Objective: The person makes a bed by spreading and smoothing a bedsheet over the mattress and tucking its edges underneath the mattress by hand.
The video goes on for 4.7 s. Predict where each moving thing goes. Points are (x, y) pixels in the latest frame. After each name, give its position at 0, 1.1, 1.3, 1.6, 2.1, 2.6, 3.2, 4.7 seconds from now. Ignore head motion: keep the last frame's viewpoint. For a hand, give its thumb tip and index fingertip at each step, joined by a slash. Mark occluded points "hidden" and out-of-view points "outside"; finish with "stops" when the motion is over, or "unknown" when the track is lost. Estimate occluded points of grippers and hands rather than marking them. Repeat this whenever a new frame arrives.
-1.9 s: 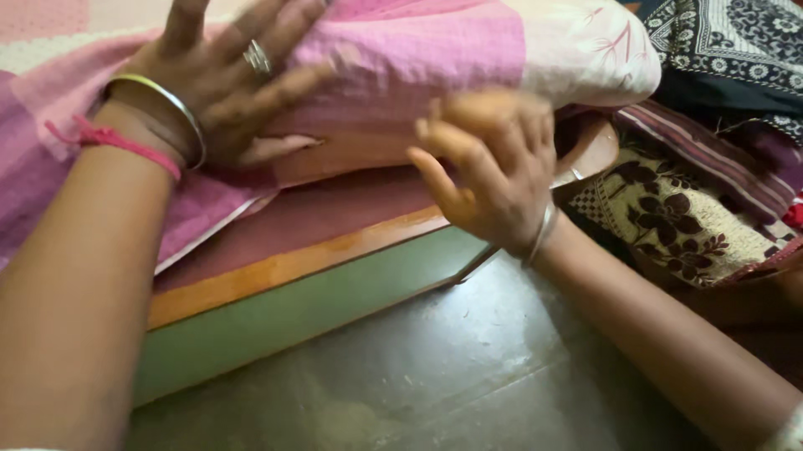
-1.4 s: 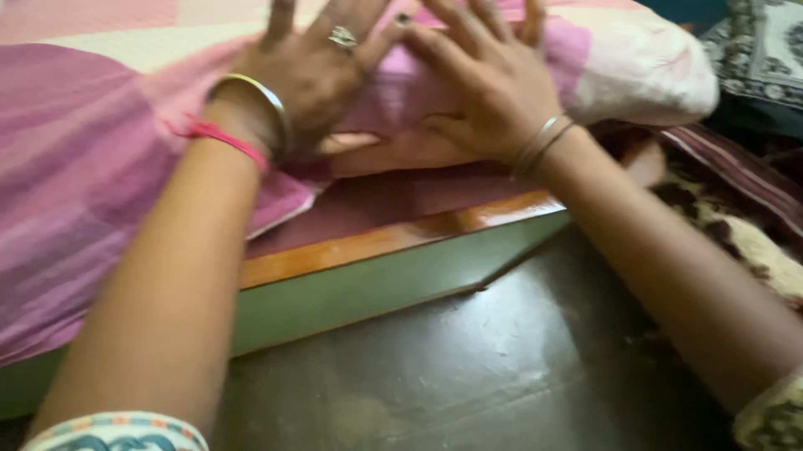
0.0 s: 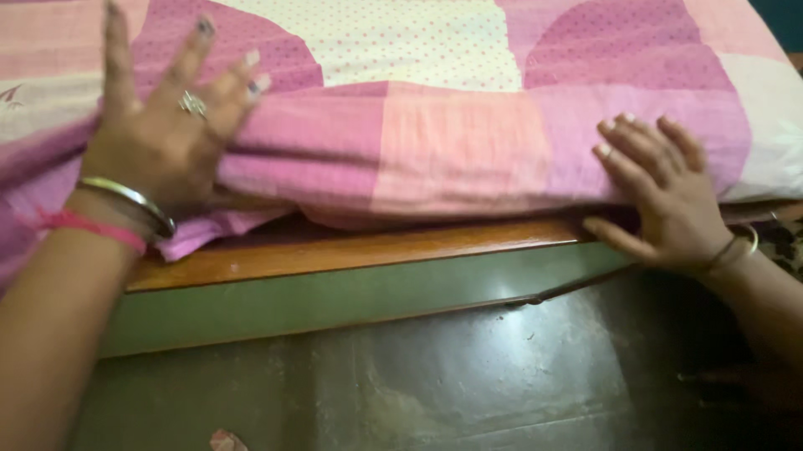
pink patchwork bedsheet: (401, 106) (433, 73) (414, 80) (381, 88) (337, 79) (208, 98) (99, 143) (191, 136)
left hand: (275, 194)/(252, 87) (471, 159)/(463, 63) (489, 176)/(481, 109) (451, 209)/(441, 149) (220, 216)/(194, 133) (156, 240)/(63, 145) (86, 244)/(26, 172) outside/(38, 171)
right hand: (582, 218)/(593, 146) (542, 128)/(529, 74) (492, 163)/(484, 112) (491, 177)/(482, 134) (378, 173)/(384, 108) (222, 223)/(160, 158) (187, 178)/(117, 144) (303, 296)/(323, 248)

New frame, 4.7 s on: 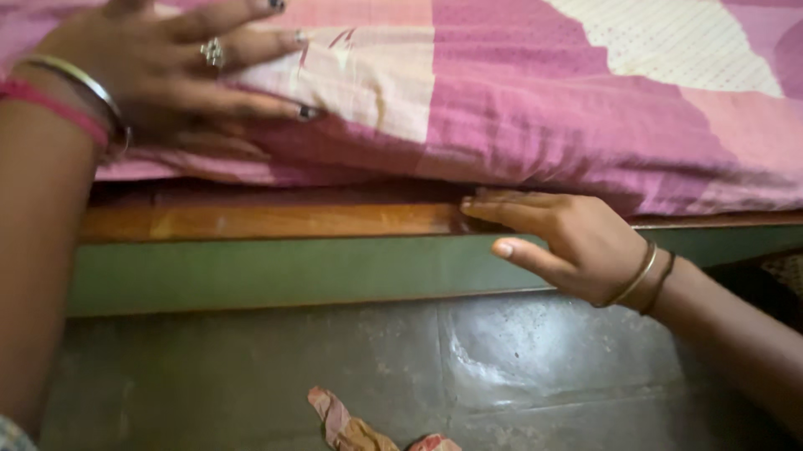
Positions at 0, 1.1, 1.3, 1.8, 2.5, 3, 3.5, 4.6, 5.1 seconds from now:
pink patchwork bedsheet: (427, 88) (400, 79) (377, 78) (366, 66) (331, 91) (226, 74) (138, 105) (83, 115) (69, 119)
left hand: (247, 159)/(301, 103) (277, 154)/(330, 108) (295, 169)/(346, 111) (343, 174)/(387, 121) (318, 256)/(341, 173) (133, 209)/(53, 89) (128, 221)/(24, 97) (56, 215)/(47, 71) (89, 195)/(73, 57)
right hand: (494, 243)/(478, 208) (380, 260)/(360, 168) (366, 166)/(379, 14) (393, 185)/(394, 95) (402, 252)/(388, 168) (210, 236)/(193, 125) (183, 223)/(149, 150) (52, 405)/outside (9, 332)/(15, 252)

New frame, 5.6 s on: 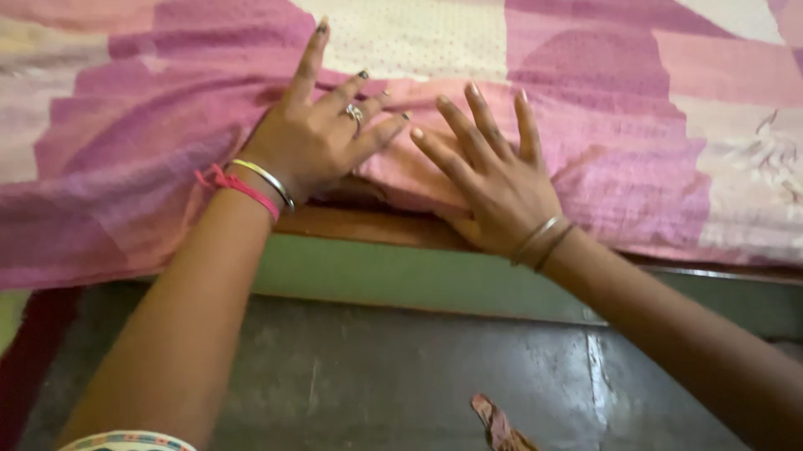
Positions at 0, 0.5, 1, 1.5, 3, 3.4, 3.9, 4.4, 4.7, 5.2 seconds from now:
pink patchwork bedsheet: (401, 113) (385, 100) (347, 105) (345, 140) (362, 163) (342, 172) (316, 159) (284, 126) (294, 138) (271, 119)
left hand: (370, 129)/(399, 115) (393, 251)/(411, 150) (262, 217)/(197, 116) (241, 249)/(160, 166) (171, 194)/(136, 97) (184, 203)/(187, 164) (128, 315)/(134, 257) outside outside outside
right hand: (431, 211)/(413, 122) (429, 269)/(400, 185) (342, 225)/(335, 130) (252, 255)/(222, 169) (182, 297)/(199, 262) (145, 340)/(108, 286) (129, 323)/(107, 252) outside outside outside

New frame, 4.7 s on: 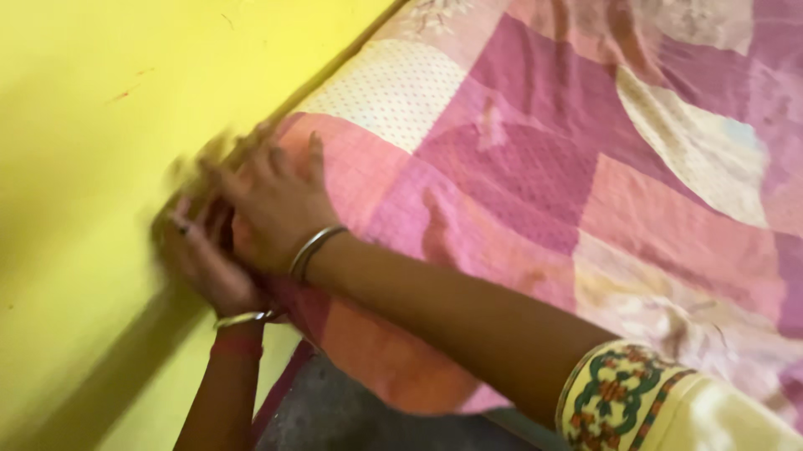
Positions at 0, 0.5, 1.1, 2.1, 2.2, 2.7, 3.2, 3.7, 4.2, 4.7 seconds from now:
pink patchwork bedsheet: (552, 200) (528, 165) (521, 158) (516, 153) (514, 159) (521, 151) (637, 162) (751, 247) stops
left hand: (177, 220)/(190, 193) (171, 261)/(181, 217) (270, 273)/(273, 242) (330, 270)/(335, 244) (334, 267)/(337, 242) (280, 114)/(259, 89) (326, 134)/(302, 122) (451, 185)/(421, 131) outside outside
right hand: (232, 247)/(211, 154) (204, 235)/(217, 217) (236, 149)/(295, 154) (250, 236)/(283, 225) (252, 231)/(284, 219) (292, 31)/(259, 47) (399, 133)/(395, 80) outside outside outside

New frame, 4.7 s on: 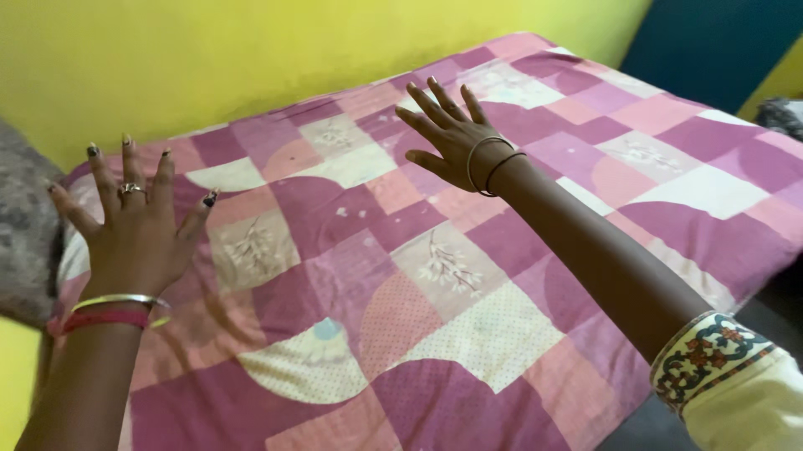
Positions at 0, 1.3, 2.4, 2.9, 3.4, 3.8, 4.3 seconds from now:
left hand: (210, 200)/(168, 146) (487, 80)/(451, 34) (544, 85)/(517, 41) (585, 106)/(555, 78) (607, 114)/(578, 85) (631, 111)/(604, 84) (663, 116)/(637, 90)
right hand: (409, 154)/(402, 106) (670, 67)/(664, 28) (715, 74)/(708, 37) (735, 79)/(719, 49) (757, 77)/(738, 47) (758, 81)/(742, 51) (772, 86)/(758, 59)

